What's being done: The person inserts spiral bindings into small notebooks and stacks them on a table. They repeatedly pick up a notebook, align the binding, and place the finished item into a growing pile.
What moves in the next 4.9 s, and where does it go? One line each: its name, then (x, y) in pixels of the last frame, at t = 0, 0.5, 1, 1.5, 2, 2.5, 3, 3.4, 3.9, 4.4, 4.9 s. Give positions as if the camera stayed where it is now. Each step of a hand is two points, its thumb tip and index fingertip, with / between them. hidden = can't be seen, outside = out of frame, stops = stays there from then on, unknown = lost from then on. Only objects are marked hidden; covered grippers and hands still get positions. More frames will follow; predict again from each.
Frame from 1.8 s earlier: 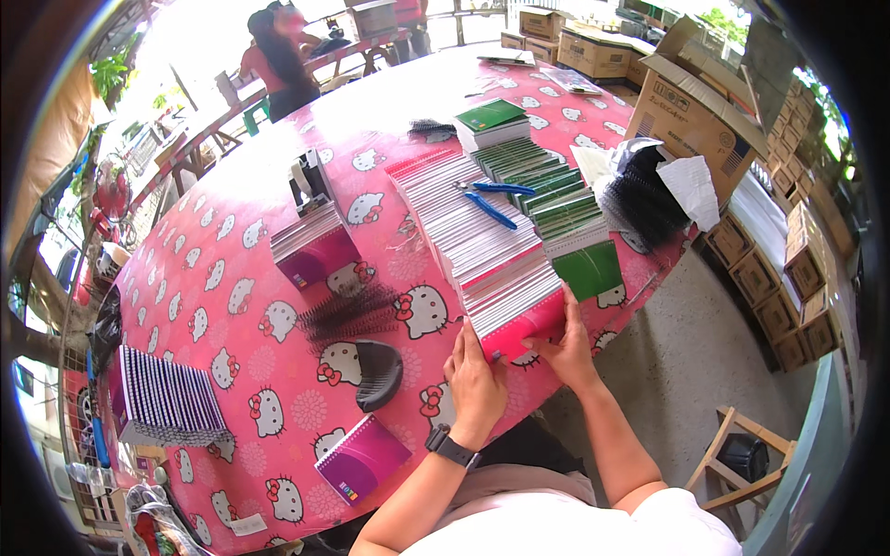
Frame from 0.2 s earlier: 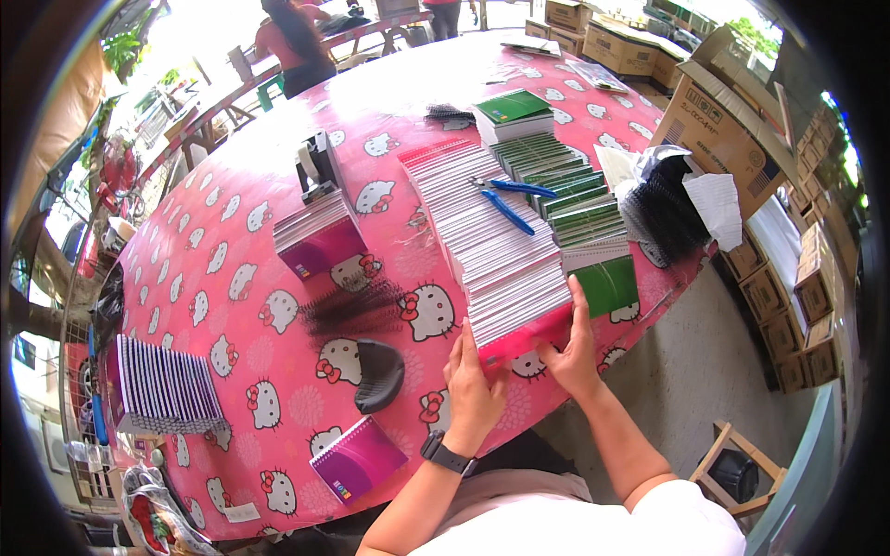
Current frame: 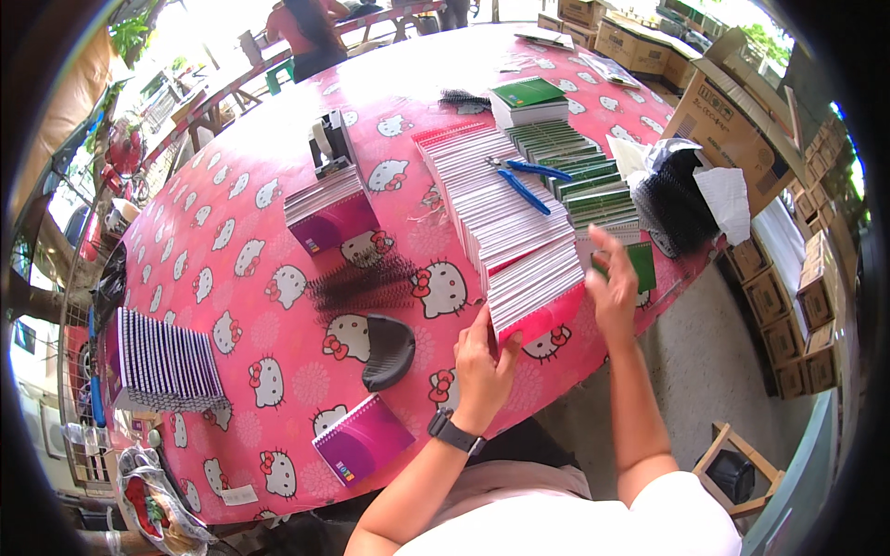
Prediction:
blue-handled pliers: (523, 177) (601, 239) (547, 325) (540, 346) (540, 353) stops
small purple notebook: (363, 441) (363, 441) (363, 441) (363, 441) (373, 429) (378, 447) (355, 428) (344, 430) (343, 426) (339, 422) (339, 419)
black spiral coil: hidden hidden hidden hidden hidden hidden (343, 284) (312, 273) (389, 358) (407, 375) (414, 388)
left hand: (516, 338)/(484, 304) (518, 336)/(486, 299) (507, 360)/(467, 309) (335, 452)/(308, 428) (374, 433)/(350, 398) (377, 438)/(354, 418) (373, 419)/(374, 406) (366, 419)/(370, 406) (385, 409)/(371, 402) stops
right hand: (582, 269)/(586, 227) (606, 274)/(614, 259) (565, 348)/(571, 331) (572, 355)/(581, 329) (555, 366)/(559, 351) (411, 380)/(405, 372) (350, 306)/(347, 301) (336, 287)/(325, 269) (373, 364)/(356, 343) (399, 389)/(381, 380) (408, 399)/(382, 387)

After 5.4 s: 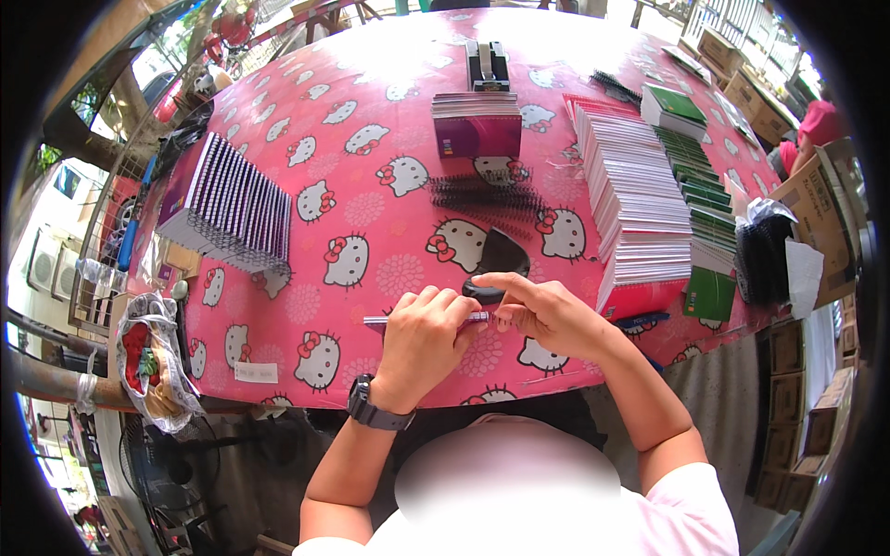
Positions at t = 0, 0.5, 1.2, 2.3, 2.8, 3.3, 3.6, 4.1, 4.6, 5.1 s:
black curved rubber pad: (499, 261) (494, 268) (500, 307) (467, 304) (466, 294) (450, 291) (446, 277) stops
small purple notebook: (426, 321) (427, 329) (436, 334) (417, 327) (431, 323) (448, 322) (449, 315) (384, 302) (301, 290) (191, 171)
black spiral coil: (517, 314) (514, 327) (509, 346) (462, 338) (442, 326) (445, 318) (441, 302) (373, 294) (276, 285) (215, 155)
left hand: (476, 326)/(469, 308) (490, 337)/(472, 321) (459, 340)/(449, 326) (413, 324)/(382, 288) (414, 322)/(398, 290) (415, 319)/(401, 289) (417, 318)/(408, 290) (406, 310)/(369, 297) (340, 288)/(303, 266) (162, 200)/(156, 196)
right hand: (495, 328)/(479, 274) (493, 300)/(503, 245) (510, 322)/(489, 304) (474, 324)/(463, 300) (467, 311)/(461, 289) (454, 306)/(448, 293) (464, 295)/(462, 251) (397, 307)/(406, 278) (329, 255)/(320, 244) (213, 125)/(223, 126)

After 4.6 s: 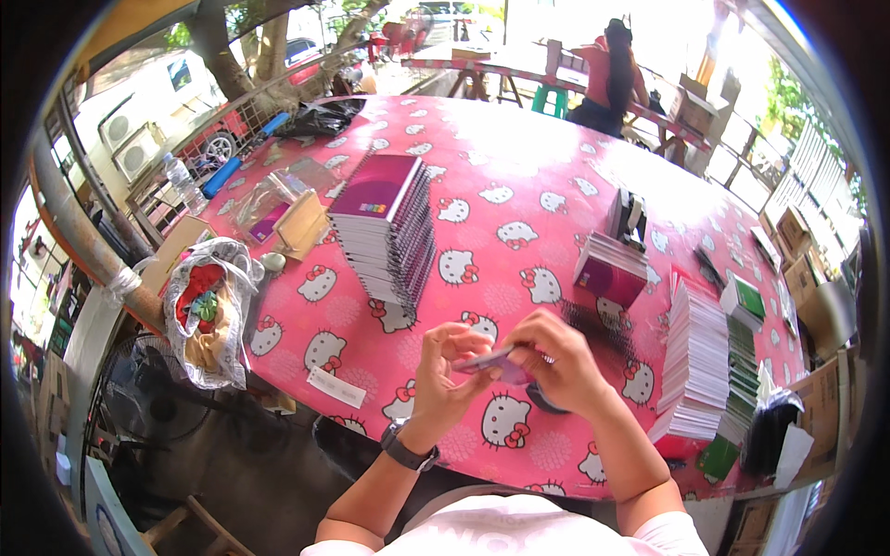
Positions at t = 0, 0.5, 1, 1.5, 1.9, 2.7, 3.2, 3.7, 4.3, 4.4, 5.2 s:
small purple notebook: (498, 366) (389, 181) (387, 178) (376, 181) stops
small purple notebook: (609, 281) (609, 281) (609, 281) (608, 278) (572, 315) (525, 409) (518, 399) (514, 400) stops
black spiral coil: (489, 356) (422, 184) (416, 183) (406, 186) stops
black spiral coil: hidden hidden hidden hidden hidden hidden (586, 318) (595, 324) (576, 398) stops
left hand: (493, 366)/(467, 333) (338, 183)/(328, 173) (317, 187)/(335, 177) (310, 339)/(312, 323) (523, 364)/(515, 333) (513, 415)/(532, 400) (511, 410)/(533, 399) (521, 408)/(531, 395) stops
right hand: (516, 345)/(514, 333) (410, 145)/(415, 151) (427, 149)/(424, 150) (613, 274)/(617, 262) (581, 323)/(586, 308) (571, 370)/(570, 366) (588, 320)/(593, 317) (598, 328)/(593, 321) (565, 407)/(567, 391) (564, 407)/(567, 392) (565, 412)/(563, 399)

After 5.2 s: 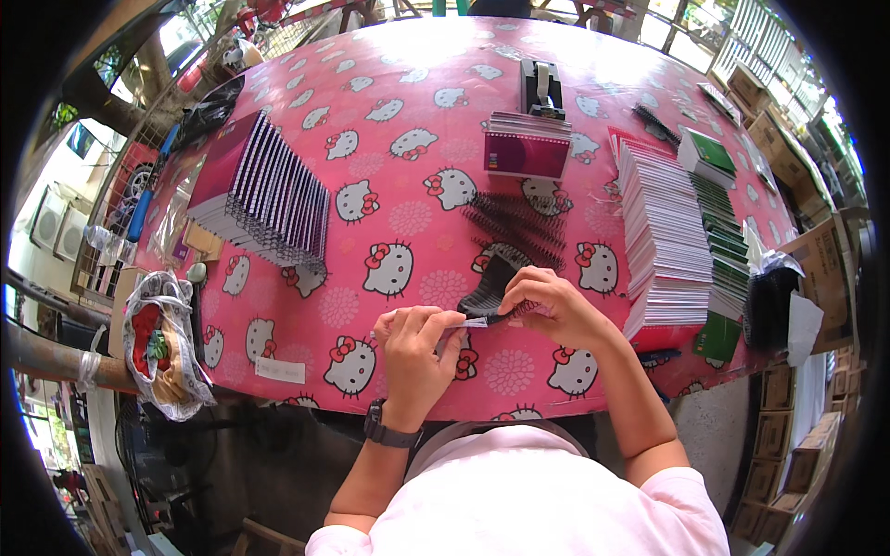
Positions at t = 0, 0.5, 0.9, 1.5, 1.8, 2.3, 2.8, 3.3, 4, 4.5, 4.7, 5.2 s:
black curved rubber pad: (489, 289) (489, 289) (489, 289) (496, 300) (503, 327) (499, 327) (476, 320) (464, 320) (436, 321) (433, 297) stops
small purple notebook: (435, 327) (435, 327) (430, 339) (433, 344) (432, 343) (427, 345) (427, 344) (434, 336) (426, 331) (438, 319) (443, 320) (443, 341)
black spiral coil: (520, 310) (519, 315) (517, 333) (520, 347) (517, 354) (514, 357) (498, 350) (484, 342) (449, 335) (449, 309) (454, 309) (450, 320)
left hand: (461, 330)/(459, 319) (463, 332)/(459, 318) (483, 345)/(475, 327) (467, 352)/(451, 335) (463, 354)/(453, 343) (461, 351)/(445, 310) (436, 336)/(384, 295) (427, 335)/(412, 312) (403, 325)/(398, 301) (413, 308)/(413, 289) (422, 307)/(420, 289) (415, 317)/(413, 300)
right hand: (513, 325)/(504, 313) (513, 327)/(496, 304) (503, 340)/(490, 304) (497, 326)/(489, 280) (515, 342)/(484, 330) (503, 333)/(476, 326) (484, 321)/(462, 316) (469, 317)/(455, 315) (455, 316)/(434, 308) (439, 326)/(440, 299) (442, 317)/(448, 295) (439, 323)/(431, 298)

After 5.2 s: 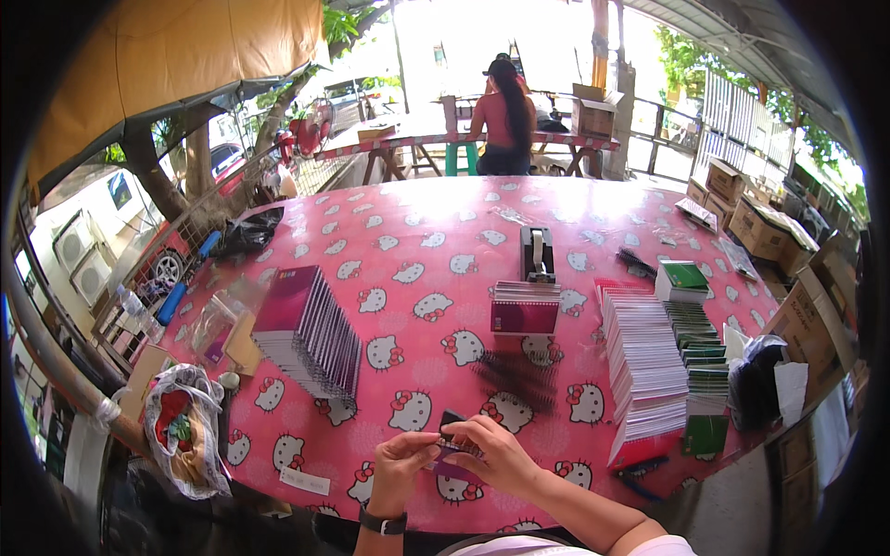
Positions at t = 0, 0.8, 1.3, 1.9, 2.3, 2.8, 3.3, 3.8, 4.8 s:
small purple notebook: (458, 463) (420, 453) (269, 297) (289, 300) stops
small purple notebook: (524, 317) (524, 317) (524, 317) (524, 317) (524, 317) (527, 308) (472, 468) (482, 463) (458, 450)
black spiral coil: (463, 448) (418, 436) (238, 285) (310, 297) stops
left hand: (434, 447)/(433, 433) (414, 443)/(404, 432) (244, 324)/(240, 316) (256, 315)/(261, 301) (239, 324)/(231, 303) (339, 407)/(317, 384) (461, 480)/(452, 463) (474, 472)/(483, 458) (448, 461)/(461, 443)
right hand: (454, 451)/(448, 431) (414, 446)/(418, 431) (428, 311)/(427, 292) (316, 257)/(312, 262) (347, 278)/(345, 269) (537, 303)/(536, 294) (507, 458)/(506, 454) (504, 411)/(504, 404) (512, 448)/(501, 437)

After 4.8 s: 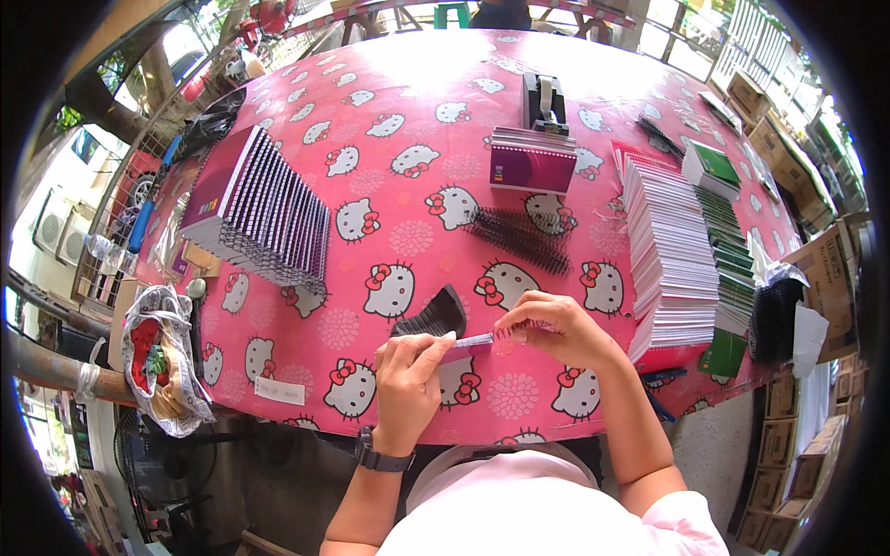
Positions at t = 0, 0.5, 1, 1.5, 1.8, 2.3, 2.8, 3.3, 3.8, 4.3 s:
black curved rubber pad: (434, 316) (434, 316) (434, 316) (457, 311) (467, 308) (498, 344) (487, 336) (466, 343) (436, 358) (437, 356)
small purple notebook: (448, 345) (450, 354) (432, 370) (441, 390) (434, 375) (429, 374) (422, 372) (428, 366) (429, 369) (457, 343)
black spiral coil: (527, 327) (528, 339) (527, 356) (534, 373) (528, 375) (511, 379) (510, 368) (500, 373) (475, 371) (459, 303)
left hand: (436, 358)/(451, 335) (466, 354)/(453, 346) (491, 368)/(483, 349) (495, 376)/(484, 358) (483, 375)/(479, 363) (471, 377)/(457, 349) (452, 359)/(385, 300) (437, 367)/(409, 346) (437, 367)/(410, 347) (425, 307)/(420, 294)
right hand: (515, 341)/(501, 327) (518, 348)/(504, 335) (506, 356)/(484, 320) (467, 296)/(460, 274) (465, 337)/(464, 287) (512, 361)/(490, 347) (503, 345)/(481, 336) (477, 351)/(459, 339) (448, 363)/(438, 336) (435, 317)/(431, 289)

